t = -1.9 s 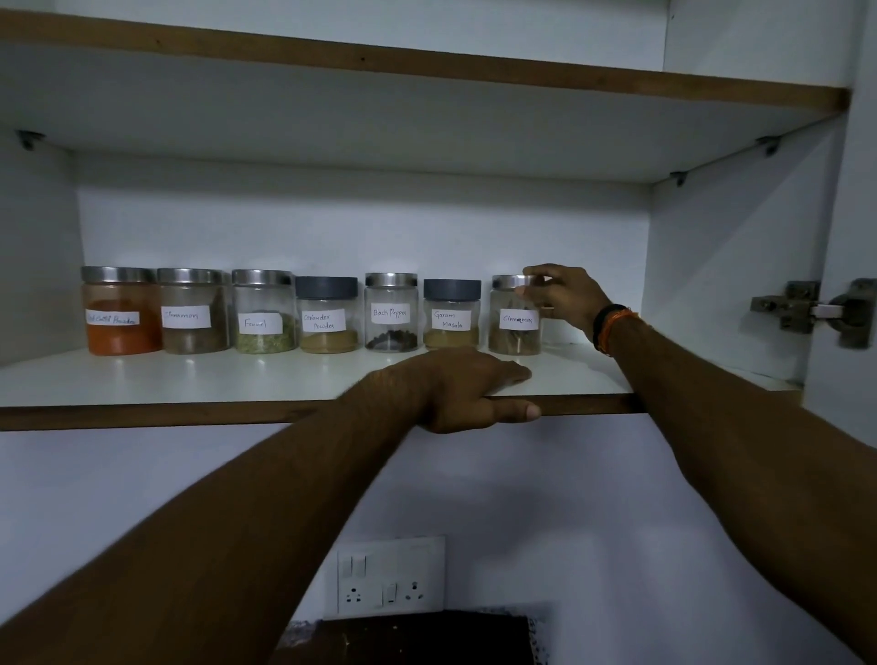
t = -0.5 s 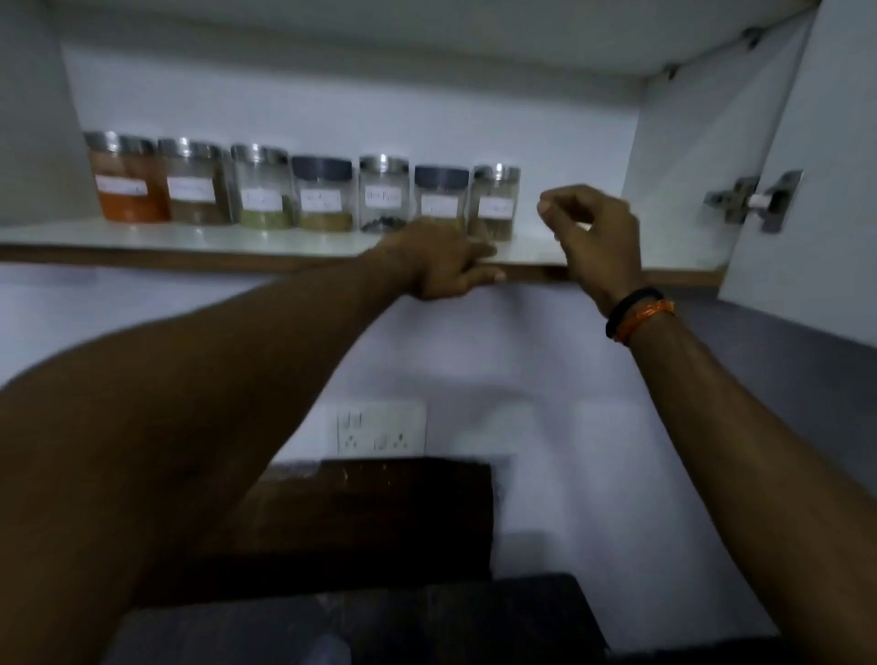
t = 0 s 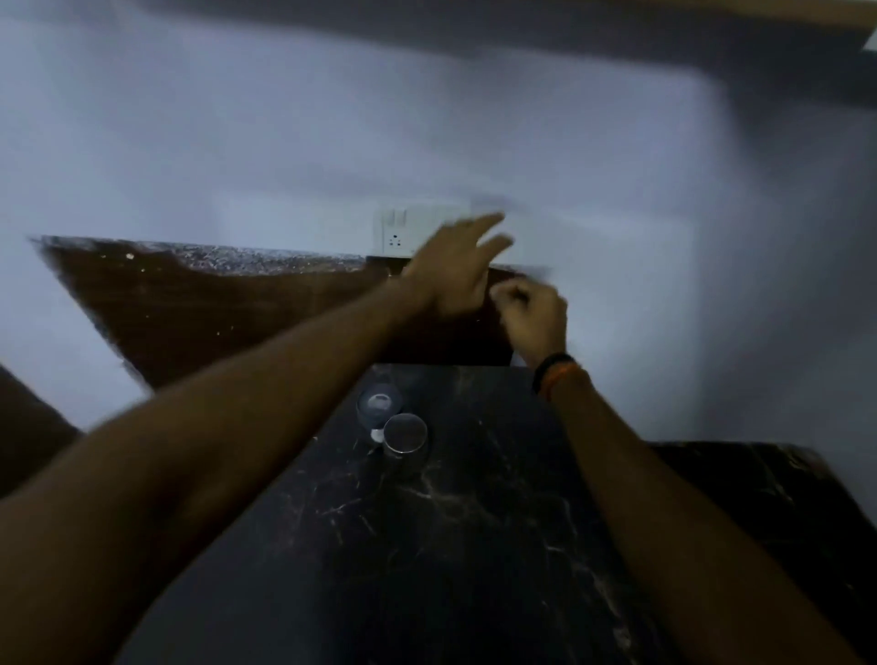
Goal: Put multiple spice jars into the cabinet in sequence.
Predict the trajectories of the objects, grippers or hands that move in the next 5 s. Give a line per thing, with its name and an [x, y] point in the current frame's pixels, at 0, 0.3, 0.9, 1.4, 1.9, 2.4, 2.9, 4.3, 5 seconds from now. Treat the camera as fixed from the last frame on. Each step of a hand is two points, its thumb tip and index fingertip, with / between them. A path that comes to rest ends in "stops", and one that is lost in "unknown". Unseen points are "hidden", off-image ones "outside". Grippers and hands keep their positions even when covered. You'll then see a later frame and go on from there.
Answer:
steel-lidded cloves jar: [404, 441] [404, 441] [398, 438] [406, 439] [410, 443] [406, 424] [419, 420] [488, 264] outside
left hand: [481, 273]/[501, 233] [401, 460]/[403, 428] [372, 510]/[376, 490] [365, 495]/[373, 487] [376, 453]/[404, 451] [404, 474]/[378, 424] [387, 442]/[412, 426] [458, 297]/[462, 260] outside
right hand: [497, 294]/[490, 301] [430, 419]/[426, 419] [370, 459]/[420, 416] [384, 454]/[421, 418] [431, 440]/[434, 399] [408, 410]/[440, 387] [437, 395]/[429, 377] [498, 212]/[489, 209] outside

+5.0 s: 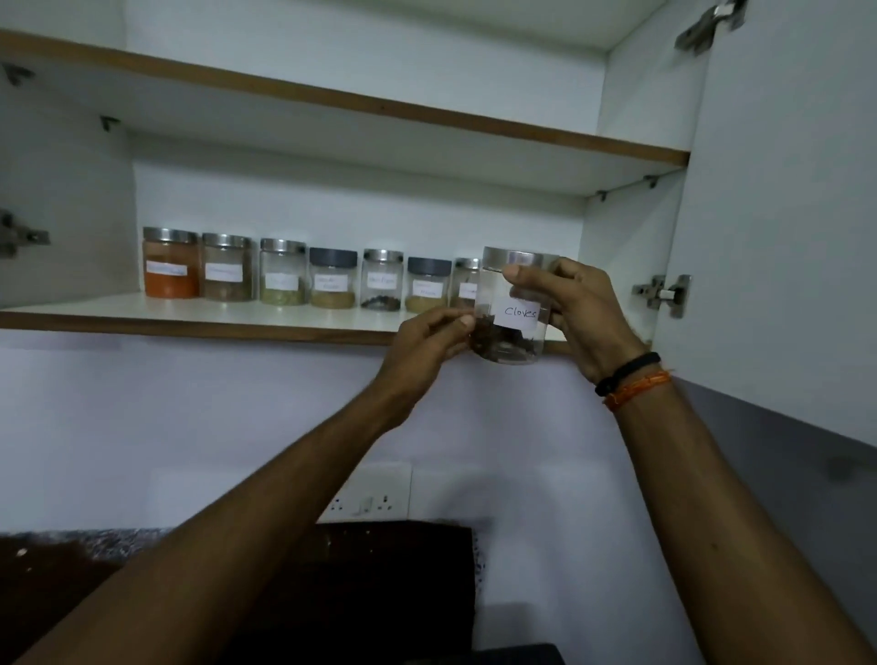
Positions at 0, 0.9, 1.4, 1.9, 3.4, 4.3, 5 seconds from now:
steel-lidded cloves jar: [514, 306] [530, 295] [515, 294] [510, 293] [513, 292] hidden hidden
left hand: [467, 320]/[478, 314] [502, 350]/[507, 325] [502, 350]/[506, 325] [501, 349]/[506, 325] [483, 364]/[483, 335] outside outside
right hand: [509, 273]/[524, 282] [522, 270]/[538, 272] [512, 274]/[528, 264] [508, 274]/[516, 264] [516, 305]/[521, 291] outside outside

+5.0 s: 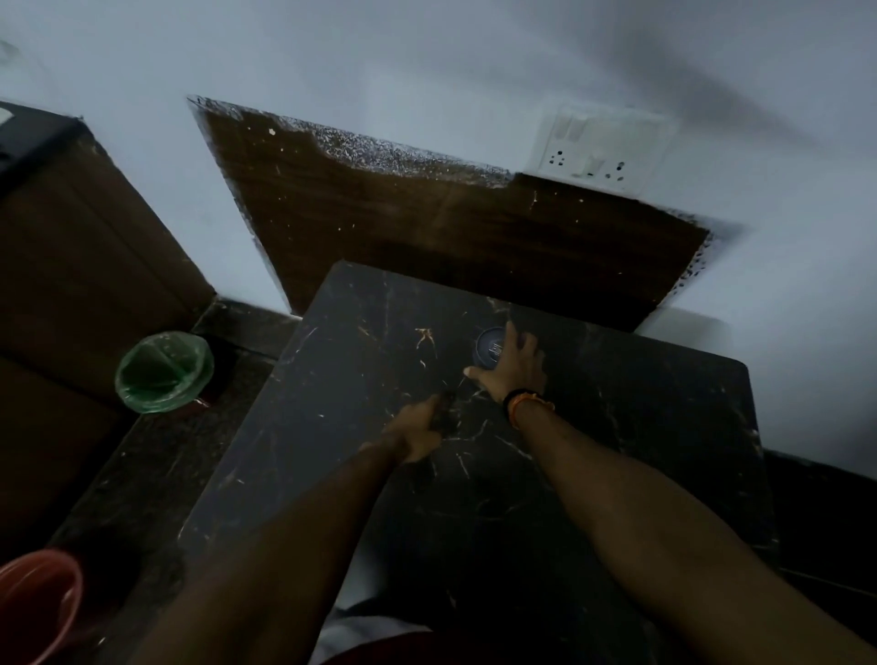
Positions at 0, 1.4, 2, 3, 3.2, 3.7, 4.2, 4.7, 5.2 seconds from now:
grey-lidded black pepper jar: [491, 355] [575, 403] [601, 417] [609, 432] [613, 431] [728, 399] hidden hidden hidden
left hand: [448, 428]/[452, 404] [536, 430]/[529, 385] [536, 411]/[554, 388] [563, 473]/[549, 398] [566, 472]/[552, 397] [646, 423]/[630, 352] outside outside outside
right hand: [467, 373]/[512, 325] [565, 424]/[590, 356] [602, 424]/[638, 357] [634, 399]/[630, 355] [636, 399]/[634, 353] [740, 346]/[731, 297] outside unknown

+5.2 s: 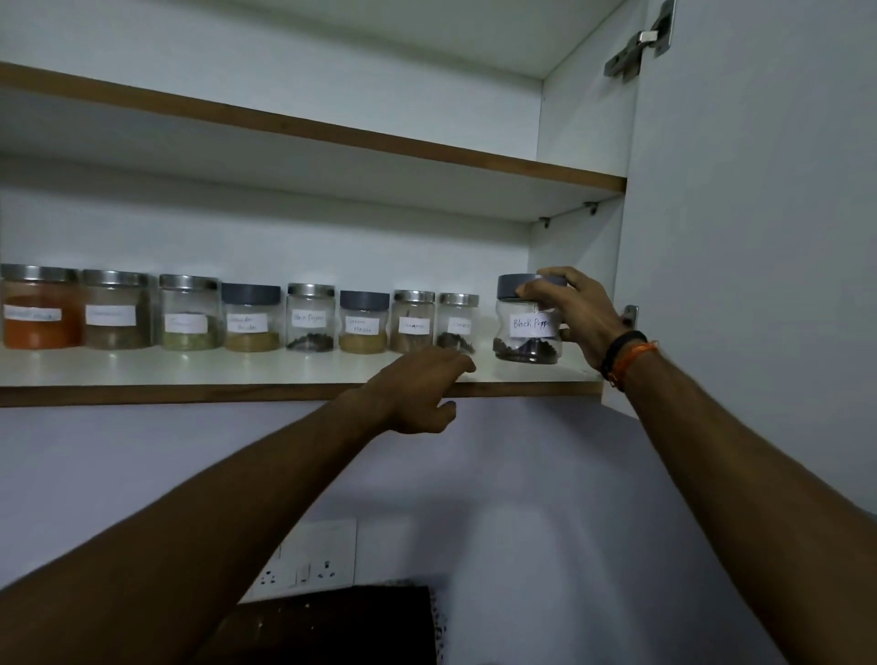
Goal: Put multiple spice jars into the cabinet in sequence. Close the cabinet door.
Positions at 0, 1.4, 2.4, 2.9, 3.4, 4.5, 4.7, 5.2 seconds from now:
grey-lidded black pepper jar: [529, 319] [497, 328] [484, 326] stops
left hand: [458, 405]/[472, 364] [487, 393]/[490, 363] [488, 393]/[486, 364] [467, 398]/[465, 375] [301, 439]/[326, 380] unknown
right hand: [520, 291]/[533, 277] [502, 314]/[504, 306] [516, 301]/[516, 290] [477, 320]/[472, 314] [299, 287]/[299, 274] unknown

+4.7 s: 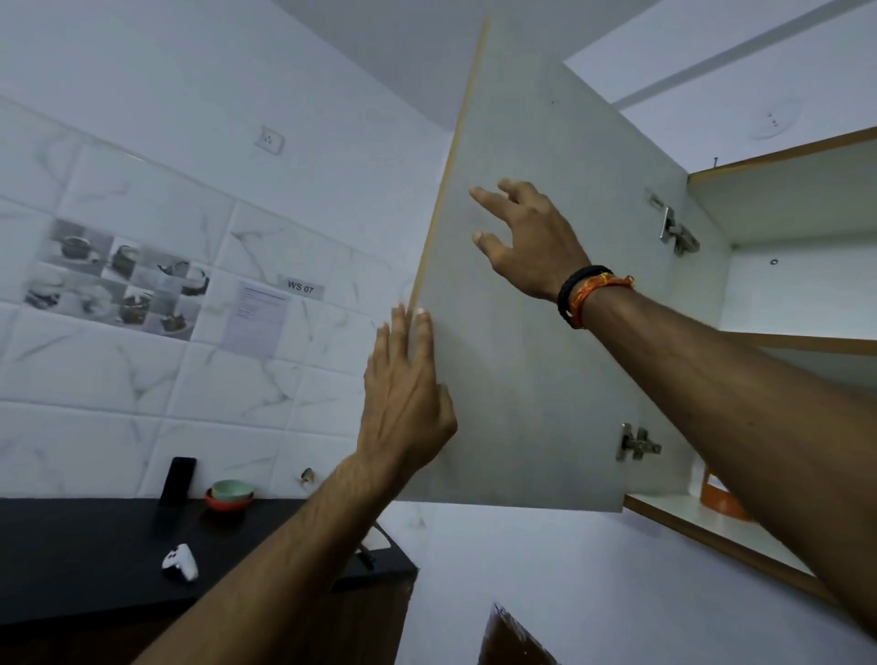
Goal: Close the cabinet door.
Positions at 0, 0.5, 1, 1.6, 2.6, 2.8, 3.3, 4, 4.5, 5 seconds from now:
left wooden cabinet door: [548, 302] [540, 294] [592, 327] [779, 342] [818, 348] [803, 350] [785, 377] [806, 408] outside outside
left hand: [443, 383]/[420, 308] [425, 371]/[404, 326] [555, 399]/[546, 347] outside/[873, 371] outside outside outside outside unknown
right hand: [479, 233]/[477, 188] [422, 232]/[468, 160] [548, 208]/[618, 135] outside outside outside outside outside unknown

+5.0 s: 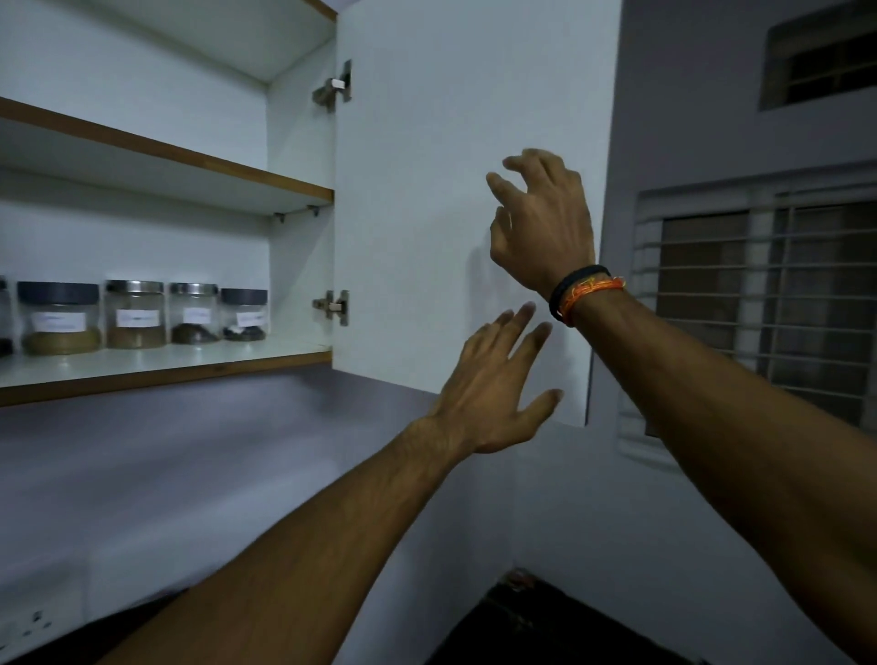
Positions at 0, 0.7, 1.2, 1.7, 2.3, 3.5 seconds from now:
right wooden cabinet door: [466, 206] [485, 208] [463, 201] [315, 190] [219, 167] [201, 195]
left hand: [560, 385]/[545, 316] [610, 351]/[546, 254] [542, 356]/[480, 236] [305, 340]/[261, 238] [28, 363]/outside outside
right hand: [504, 217]/[502, 179] [584, 195]/[594, 147] [533, 136]/[562, 102] [277, 108]/[313, 61] outside/[41, 59] outside

